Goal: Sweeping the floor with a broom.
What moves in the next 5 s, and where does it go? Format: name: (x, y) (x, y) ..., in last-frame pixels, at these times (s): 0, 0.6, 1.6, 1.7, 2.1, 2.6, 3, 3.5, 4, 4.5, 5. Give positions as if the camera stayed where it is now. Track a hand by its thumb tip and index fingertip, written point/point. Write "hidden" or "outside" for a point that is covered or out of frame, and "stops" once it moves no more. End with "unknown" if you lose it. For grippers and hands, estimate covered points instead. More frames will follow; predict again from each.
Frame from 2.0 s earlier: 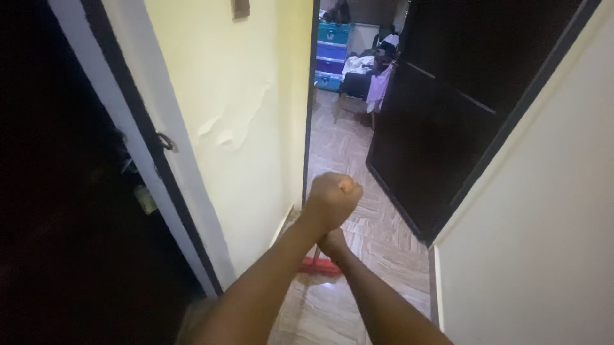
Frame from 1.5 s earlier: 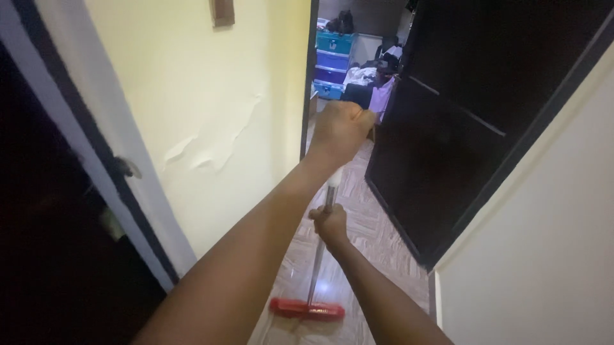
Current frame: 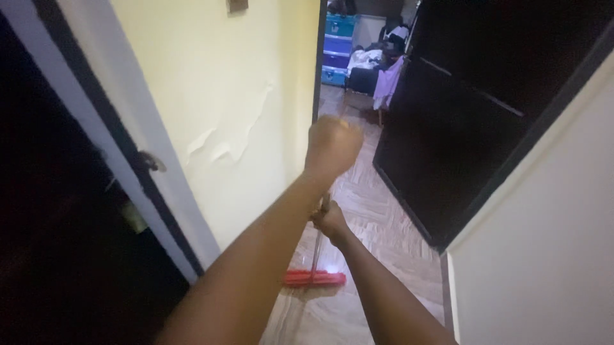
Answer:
broom with red head and metal handle: (317, 249) (315, 283) outside outside outside outside outside outside outside outside outside
left hand: (359, 128)/(349, 140) (377, 88)/(372, 110) (465, 159)/(451, 191) (481, 150)/(458, 173) (503, 271)/(477, 278) (575, 267)/(540, 280) outside outside outside outside outside
right hand: (311, 213)/(310, 215) (309, 227)/(317, 232) (342, 284)/(357, 283) (349, 287)/(353, 290) (372, 283)/(374, 266) (397, 316)/(397, 317) (417, 341)/outside (437, 337)/(435, 314) outside (394, 335)/(397, 341) outside/(356, 337)

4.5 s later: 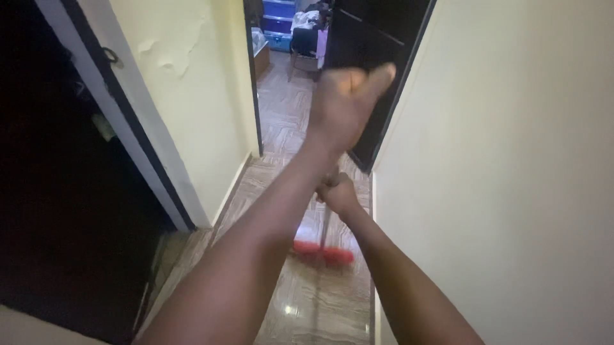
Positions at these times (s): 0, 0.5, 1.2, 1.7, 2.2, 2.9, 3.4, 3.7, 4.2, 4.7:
broom with red head and metal handle: (325, 225) (297, 235) (273, 223) (253, 243) (257, 235) (245, 227) (208, 242) (197, 273) (217, 317) (331, 293)
left hand: (390, 71)/(365, 113) (332, 141)/(324, 156) (302, 72)/(287, 109) (270, 172)/(260, 189) (289, 79)/(281, 103) (268, 137)/(263, 150) (211, 141)/(206, 158) (203, 131)/(200, 150) (192, 91)/(197, 122) (383, 180)/(374, 211)
right hand: (313, 183)/(316, 189) (287, 206)/(291, 195) (267, 183)/(269, 186) (243, 211)/(244, 196) (255, 195)/(260, 206) (252, 178)/(243, 172) (208, 185)/(206, 174) (196, 209)/(199, 192) (218, 273)/(224, 268) (330, 224)/(317, 216)

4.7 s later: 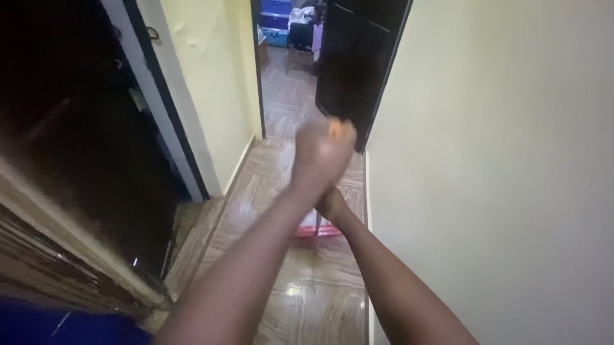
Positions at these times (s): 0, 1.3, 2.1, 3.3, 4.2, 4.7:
broom with red head and metal handle: (318, 222) (335, 239) (359, 262) (341, 278) (355, 265) (328, 253)
left hand: (348, 124)/(344, 148) (404, 205)/(394, 215) (429, 92)/(418, 126) (395, 129)/(386, 151) (444, 132)/(425, 164) (356, 236)/(345, 245)
right hand: (317, 179)/(307, 175) (339, 231)/(342, 212) (338, 220)/(344, 221) (319, 230)/(324, 236) (336, 212)/(341, 214) (305, 241)/(301, 234)

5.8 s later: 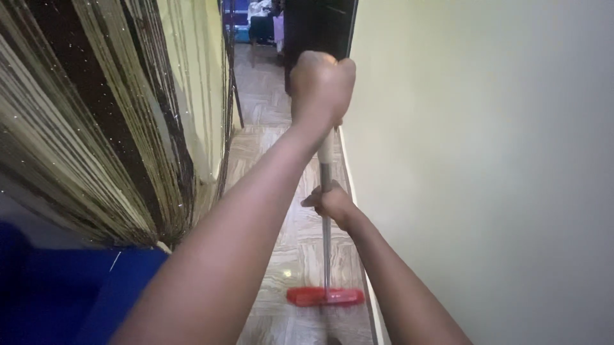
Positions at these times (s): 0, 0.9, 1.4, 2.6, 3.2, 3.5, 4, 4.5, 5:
broom with red head and metal handle: (326, 232) (327, 196) (363, 188) (355, 160) (350, 111) (327, 88) (331, 95) (346, 107) (350, 106)
left hand: (344, 62)/(343, 88) (381, 178)/(371, 190) (413, 40)/(402, 61) (393, 69)/(384, 84) outside/(369, 11) (369, 56)/(361, 69) (361, 78)/(358, 86) (365, 61)/(359, 68) (375, 8)/(370, 16)
right hand: (307, 198)/(310, 204) (328, 202)/(328, 197) (347, 161)/(350, 169) (343, 144)/(344, 143) (332, 102)/(337, 109) (328, 99)/(325, 106) (330, 113)/(325, 112) (333, 106)/(335, 98) (332, 104)/(337, 110)

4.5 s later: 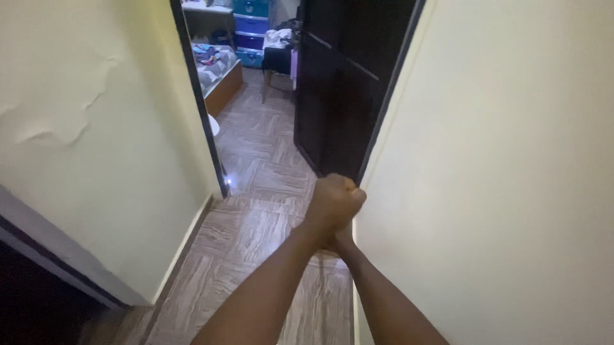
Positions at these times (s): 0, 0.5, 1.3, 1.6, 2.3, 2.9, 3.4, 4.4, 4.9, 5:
broom with red head and metal handle: (324, 243) (314, 280) (307, 213) (334, 210) (330, 266) (301, 314) (285, 293) (294, 262) (249, 285) (252, 275)
left hand: (357, 193)/(346, 201) (362, 153)/(350, 168) (374, 190)/(353, 206) (365, 226)/(352, 239) (380, 193)/(368, 204) (372, 136)/(351, 176) (342, 144)/(325, 166) (312, 151)/(303, 183) (277, 113)/(256, 159) (274, 123)/(257, 166)
right hand: (315, 220)/(320, 207) (306, 231)/(312, 242) (317, 204)/(316, 201) (335, 216)/(325, 212) (324, 229)/(323, 220) (299, 252)/(306, 254) (290, 252)/(298, 266) (277, 236)/(279, 237) (255, 249)/(261, 257) (257, 236)/(266, 243)

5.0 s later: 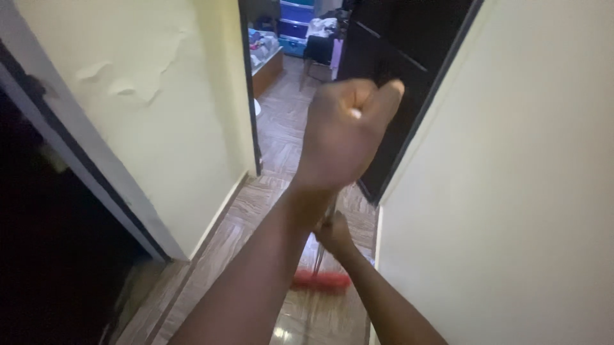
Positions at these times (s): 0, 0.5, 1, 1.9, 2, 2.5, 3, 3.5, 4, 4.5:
broom with red head and metal handle: (319, 254) (307, 200) (289, 233) (243, 228) (242, 220) (232, 176) (194, 210) (209, 250) (193, 312) outside
left hand: (395, 87)/(369, 133) (361, 201)/(350, 218) (323, 137)/(311, 161) (272, 123)/(247, 149) (271, 159)/(251, 172) (255, 196)/(241, 210) (251, 134)/(244, 140) (231, 104)/(214, 105) (182, 88)/(185, 120) (287, 241)/(275, 244)
right hand: (308, 220)/(316, 227) (332, 207)/(323, 210) (292, 196)/(276, 198) (256, 199)/(260, 206) (253, 199)/(259, 191) (217, 170)/(222, 169) (225, 205)/(232, 189) (224, 220)/(230, 230) (209, 270)/(217, 273) (263, 277)/(266, 280)

